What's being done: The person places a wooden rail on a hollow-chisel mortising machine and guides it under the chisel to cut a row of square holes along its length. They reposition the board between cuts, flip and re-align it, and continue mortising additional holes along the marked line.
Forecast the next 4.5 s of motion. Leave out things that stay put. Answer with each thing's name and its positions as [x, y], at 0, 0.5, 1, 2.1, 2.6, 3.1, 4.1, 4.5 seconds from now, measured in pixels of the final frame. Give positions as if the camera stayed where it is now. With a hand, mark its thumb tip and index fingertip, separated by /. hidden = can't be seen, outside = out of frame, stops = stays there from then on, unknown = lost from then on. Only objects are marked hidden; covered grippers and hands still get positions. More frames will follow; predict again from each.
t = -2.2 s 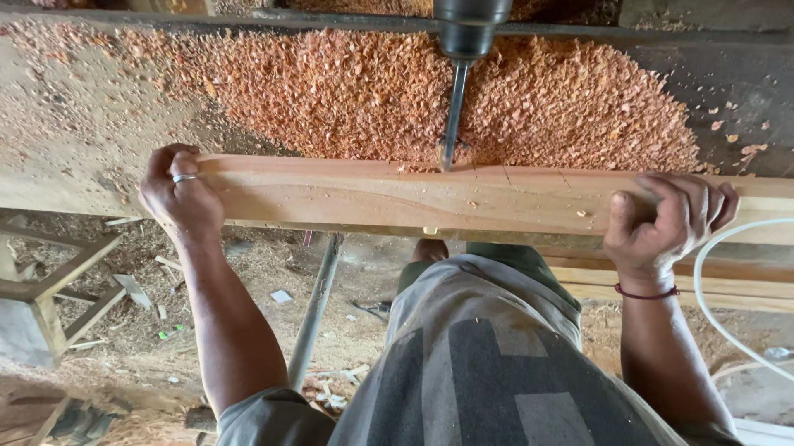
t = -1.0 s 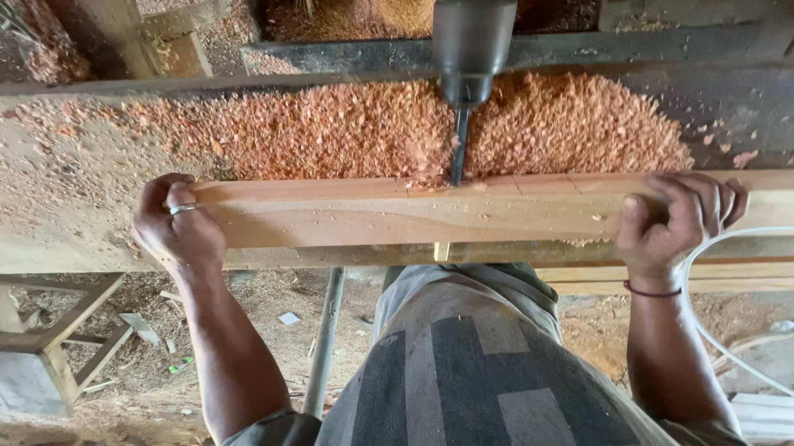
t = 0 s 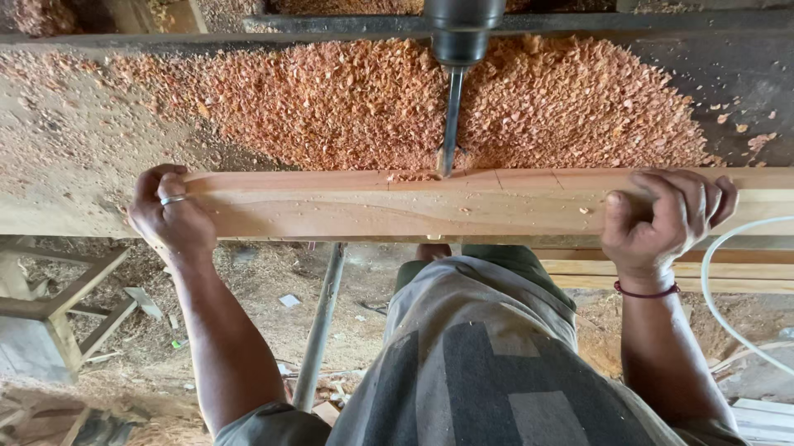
left hand: [170, 183]/[184, 173] [166, 180]/[181, 168] [160, 169]/[175, 157] [167, 184]/[181, 173] [159, 180]/[174, 167] [148, 161]/[165, 150] [155, 181]/[171, 172] [151, 180]/[165, 169]
right hand: [612, 192]/[632, 184] [615, 188]/[636, 180] [623, 183]/[641, 177] [606, 192]/[625, 184] [607, 188]/[624, 180] [616, 180]/[632, 171] [593, 192]/[614, 183] [594, 189]/[614, 179]

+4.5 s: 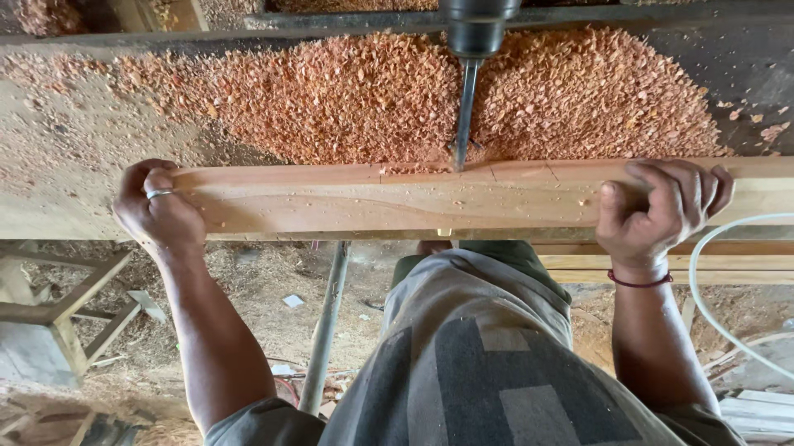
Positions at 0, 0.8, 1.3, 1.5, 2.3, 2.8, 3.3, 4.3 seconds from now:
long pale wooden rail: [496, 197] [501, 179] [486, 209] [486, 207] [486, 196] [490, 191] [492, 182] [479, 201]
left hand: [158, 182]/[171, 170] [144, 155]/[156, 139] [167, 195]/[179, 182] [162, 192]/[175, 183] [151, 181]/[162, 168] [145, 178]/[154, 161] [131, 156]/[143, 141] [148, 193]/[157, 175]
right hand: [607, 182]/[627, 172] [623, 164]/[639, 157] [596, 192]/[617, 184] [595, 191]/[615, 182] [601, 182]/[620, 173] [603, 176]/[622, 167] [610, 164]/[628, 157] [587, 186]/[610, 176]

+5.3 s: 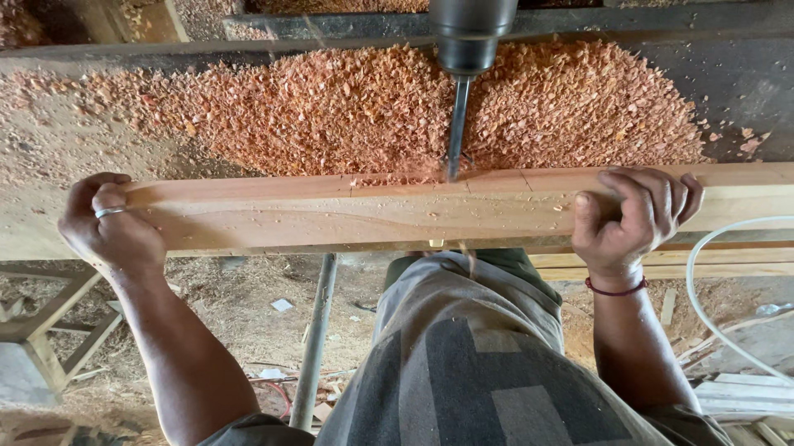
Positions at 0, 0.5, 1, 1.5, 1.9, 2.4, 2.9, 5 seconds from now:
long pale wooden rail: [471, 206] [473, 192] [466, 217] [462, 213] [462, 209] [462, 209] [462, 206] [488, 205]
left hand: [115, 203]/[127, 183] [91, 175]/[108, 160] [128, 216]/[140, 195] [121, 214]/[130, 195] [117, 210]/[124, 191] [113, 208]/[123, 192] [111, 205]/[121, 187] [107, 171]/[124, 164]
right hand: [581, 190]/[601, 180] [590, 178]/[608, 167] [572, 195]/[594, 189] [568, 198]/[591, 185] [568, 193]/[592, 181] [569, 193]/[591, 182] [570, 191]/[592, 183] outside

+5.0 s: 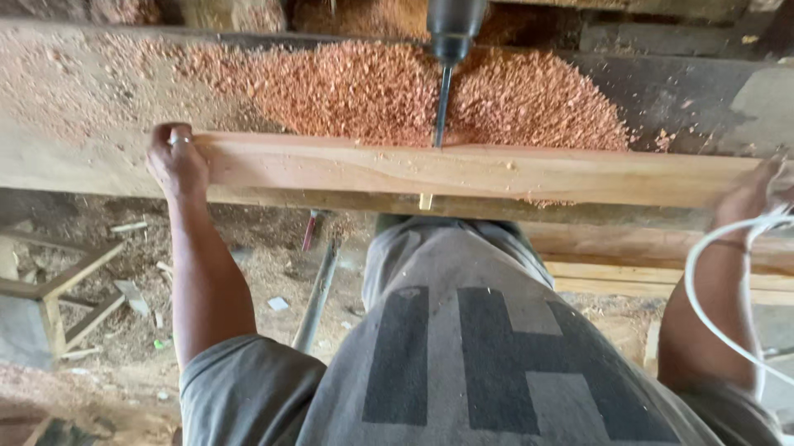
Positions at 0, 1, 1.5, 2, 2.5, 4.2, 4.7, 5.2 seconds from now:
long pale wooden rail: [465, 172] [468, 159] [466, 170] [475, 167] [488, 165] [497, 158] [477, 157] [464, 158]
left hand: [178, 123]/[189, 121] [172, 109]/[190, 107] [186, 132]/[200, 128] [199, 131]/[214, 130] [221, 128]/[234, 126] [214, 110]/[232, 122] [190, 98]/[208, 102] [171, 96]/[192, 107]
right hand: [788, 138]/outside outside outside/[787, 129] outside/[793, 119] outside outside outside outside

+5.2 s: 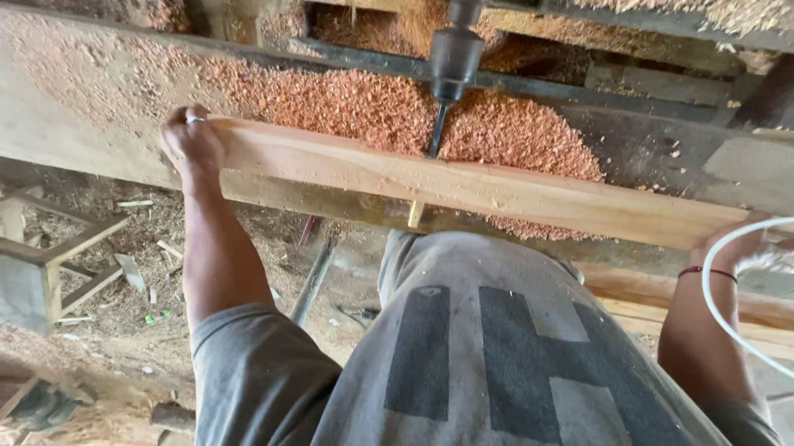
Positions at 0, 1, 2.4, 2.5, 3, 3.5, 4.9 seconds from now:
long pale wooden rail: [454, 186] [443, 188] [500, 193] [486, 192] [445, 185] [505, 190] [416, 210]
left hand: [190, 98]/[208, 109] [183, 100]/[199, 117] [253, 106]/[266, 131] [236, 102]/[249, 128] [176, 83]/[194, 106] [245, 98]/[255, 118] [163, 153]/[165, 154]
right hand: [790, 193]/outside [782, 186]/[788, 202] outside outside outside/[789, 200] outside [732, 204]/[793, 226]

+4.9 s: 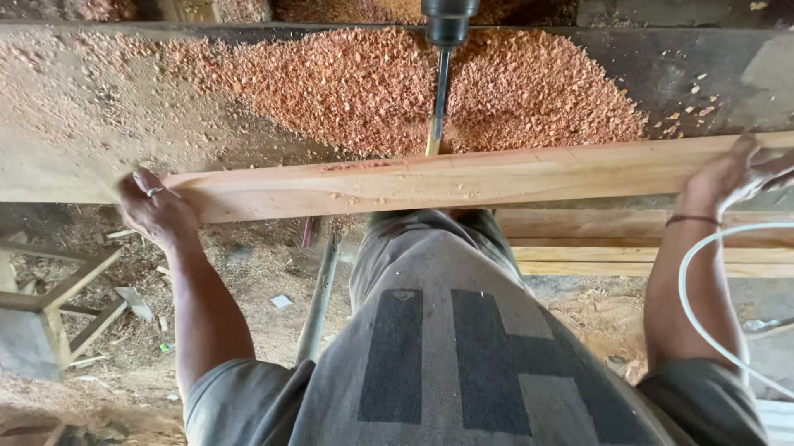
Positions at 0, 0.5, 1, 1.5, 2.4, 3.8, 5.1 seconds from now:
long pale wooden rail: [428, 182] [413, 176] [403, 169] [401, 169] [442, 163] [399, 168] [398, 167]
left hand: [138, 165]/[140, 166] [304, 176]/[288, 165] [291, 169]/[271, 154] [291, 171]/[270, 156] [281, 152]/[264, 136] [284, 164]/[266, 148] [285, 168]/[267, 148]
right hand: [776, 116]/outside [640, 160]/[664, 141] [612, 163]/[629, 147] [612, 162]/[626, 145] [595, 159]/[611, 143] [601, 178]/[619, 160] [607, 171]/[626, 151]

